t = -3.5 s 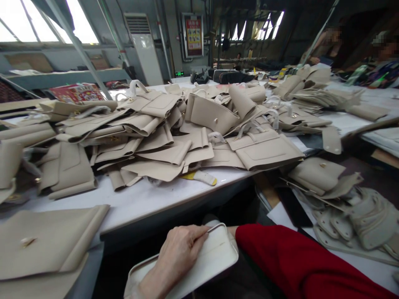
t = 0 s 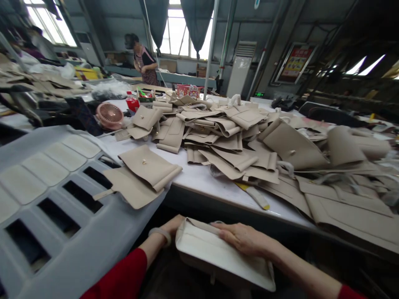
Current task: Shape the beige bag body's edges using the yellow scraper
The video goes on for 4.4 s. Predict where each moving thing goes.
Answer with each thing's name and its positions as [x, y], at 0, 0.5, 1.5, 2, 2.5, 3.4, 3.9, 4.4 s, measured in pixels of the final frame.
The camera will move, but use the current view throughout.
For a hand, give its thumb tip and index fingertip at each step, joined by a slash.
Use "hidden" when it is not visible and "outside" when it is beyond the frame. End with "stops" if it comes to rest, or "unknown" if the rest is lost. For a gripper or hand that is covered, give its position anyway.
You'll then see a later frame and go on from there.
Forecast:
beige bag body with white base: [223, 257] [224, 257] [232, 260] [230, 256] [222, 254] [224, 254] [221, 252] [217, 252]
left hand: [200, 213]/[197, 226] [207, 227]/[205, 229] [268, 284]/[259, 290] [262, 277]/[258, 284] [262, 278]/[258, 286] [242, 278]/[240, 282] [221, 267]/[218, 272] [197, 256]/[195, 258]
right hand: [221, 233]/[211, 225] [229, 236]/[224, 244] unknown

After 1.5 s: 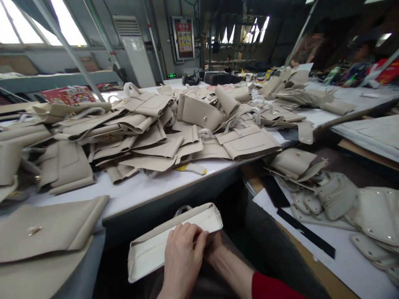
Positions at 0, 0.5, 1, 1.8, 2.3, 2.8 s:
beige bag body with white base: [175, 243] [174, 240] [173, 242] [166, 245] [162, 247] [157, 251]
left hand: [205, 232]/[203, 242] [203, 230]/[202, 238] [203, 231]/[202, 239] [185, 248]/[187, 251] [164, 260]/[165, 265] [137, 276]/[136, 279]

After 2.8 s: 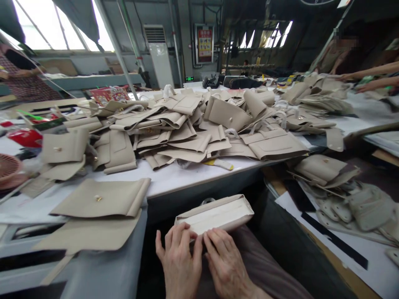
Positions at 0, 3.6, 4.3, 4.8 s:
beige bag body with white base: [211, 220] [227, 204] stops
yellow scraper: [219, 164] hidden [292, 248] [261, 235]
left hand: [198, 236]/[197, 238] [269, 192]/[262, 205] [254, 206]/[266, 205] [256, 204]/[265, 197]

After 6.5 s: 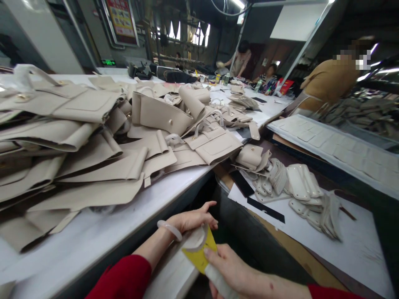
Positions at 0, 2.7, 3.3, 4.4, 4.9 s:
beige bag body with white base: [176, 267] [191, 271] [190, 263] [210, 226] [209, 244]
yellow scraper: [208, 259] hidden [212, 215] [215, 217] [228, 195]
left hand: [216, 223]/[217, 205] [211, 238]/[209, 231] [205, 225]/[190, 207] [216, 219]/[216, 210] unknown

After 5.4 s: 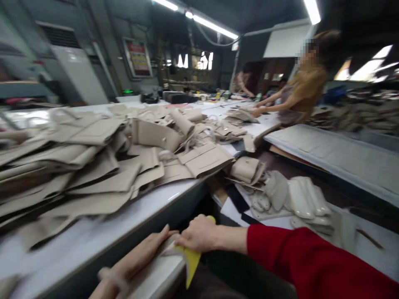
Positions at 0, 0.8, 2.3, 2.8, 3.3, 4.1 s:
beige bag body with white base: [160, 272] outside hidden hidden outside outside
yellow scraper: [193, 256] [179, 240] outside outside outside outside
left hand: [166, 233]/[177, 246] [110, 275]/[114, 279] unknown
right hand: [176, 245]/[187, 245] [168, 228]/[176, 235] outside outside outside outside

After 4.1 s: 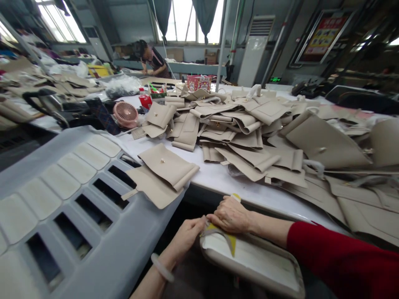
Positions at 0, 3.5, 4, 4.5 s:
yellow scraper: [224, 234] hidden hidden outside

